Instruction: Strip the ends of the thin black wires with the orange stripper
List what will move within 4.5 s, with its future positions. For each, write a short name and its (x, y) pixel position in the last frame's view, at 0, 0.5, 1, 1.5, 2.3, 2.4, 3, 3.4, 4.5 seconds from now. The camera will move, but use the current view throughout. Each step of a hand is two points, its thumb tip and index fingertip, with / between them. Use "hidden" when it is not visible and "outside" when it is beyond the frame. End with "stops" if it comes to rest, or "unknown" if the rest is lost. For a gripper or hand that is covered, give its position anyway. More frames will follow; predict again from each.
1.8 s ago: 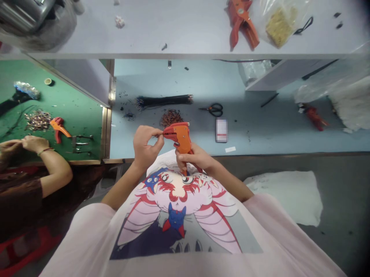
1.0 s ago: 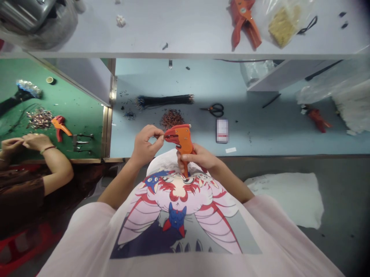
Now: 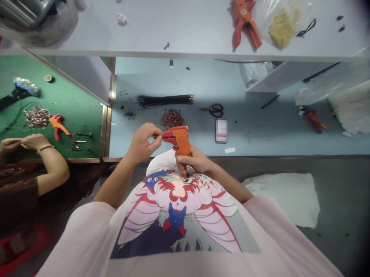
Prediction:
orange wire stripper: (182, 143) (180, 145) (186, 144) (185, 145) (183, 144) (183, 144) (183, 146) (181, 144) (197, 140)
right hand: (176, 159)/(183, 167) (177, 161)/(178, 165) (195, 171)/(176, 155) (193, 166)/(179, 159) (186, 163)/(182, 162) (185, 164)/(183, 163) (188, 167)/(181, 163) (185, 164)/(182, 163) (202, 163)/(187, 157)

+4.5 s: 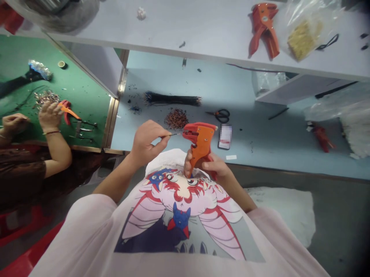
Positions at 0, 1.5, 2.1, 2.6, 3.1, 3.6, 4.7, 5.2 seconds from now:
orange wire stripper: (202, 142) (194, 142) stops
left hand: (169, 137)/(170, 137) (170, 135)/(173, 133) (171, 134)/(173, 133) (168, 136)/(171, 137) (171, 136)/(172, 137) (169, 135)/(171, 137) (172, 134)/(170, 139) (175, 132)/(172, 137)
right hand: (204, 165)/(190, 158) (195, 163)/(186, 160) (190, 160)/(187, 161) (186, 163)/(188, 167) (189, 165)/(185, 163) (193, 167)/(184, 161) (190, 163)/(185, 162) (187, 160)/(189, 162)

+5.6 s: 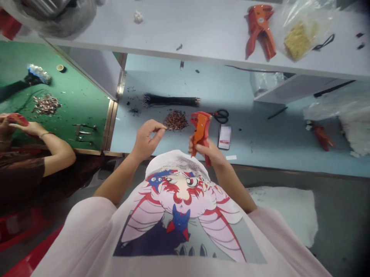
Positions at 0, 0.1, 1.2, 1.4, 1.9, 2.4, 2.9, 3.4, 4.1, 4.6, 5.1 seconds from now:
orange wire stripper: (201, 131) (199, 131) (192, 143) (191, 144) (191, 144) (191, 144) (191, 144) (193, 139) (182, 138) stops
thin black wire: (165, 129) (163, 129) (160, 134) (163, 136) (140, 127) (146, 130) (155, 128) (164, 135) (174, 137) (176, 139) (176, 140)
left hand: (164, 130)/(166, 131) (163, 132)/(165, 132) (158, 137)/(159, 139) (162, 139)/(163, 140) (141, 130)/(141, 130) (145, 131)/(145, 131) (155, 129)/(155, 129) (163, 134)/(160, 133) (175, 140)/(173, 140) (177, 142)/(177, 141) (179, 143)/(178, 141)
right hand: (194, 145)/(190, 138) (190, 142)/(192, 137) (192, 136)/(190, 139) (186, 138)/(185, 133) (219, 123)/(216, 123) (183, 131)/(183, 127) (192, 153)/(196, 144) (194, 144)/(192, 143) (187, 141)/(177, 145) (188, 144)/(181, 148) (188, 144)/(180, 149)

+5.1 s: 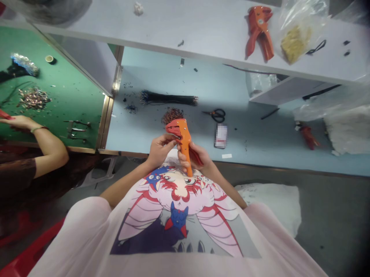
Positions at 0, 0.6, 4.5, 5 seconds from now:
orange wire stripper: (184, 138) (185, 138) (195, 135) (195, 137)
thin black wire: (176, 138) (176, 138) (147, 112) (139, 134)
left hand: (178, 141)/(177, 140) (179, 141)/(178, 139) (130, 115)/(133, 113) (118, 136)/(115, 130)
right hand: (187, 142)/(179, 148) (186, 141)/(182, 150) (189, 137)/(189, 137) (189, 139)/(188, 139)

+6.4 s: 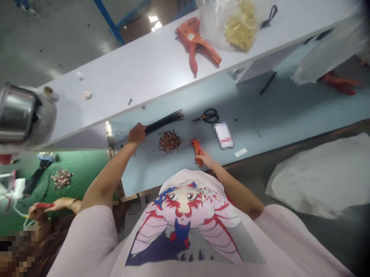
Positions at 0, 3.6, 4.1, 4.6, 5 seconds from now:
thin black wire: hidden hidden (139, 119) (166, 117) (172, 110)

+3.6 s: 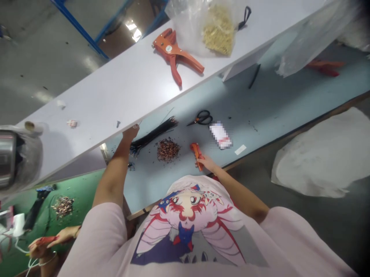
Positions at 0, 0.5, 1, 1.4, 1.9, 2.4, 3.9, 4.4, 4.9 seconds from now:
thin black wire: hidden hidden (148, 177) (148, 177) (148, 177) (148, 177) (148, 177) (145, 181) (157, 170)
thin black wire: hidden (132, 135) (160, 126) (165, 118) (164, 120) hidden hidden hidden hidden

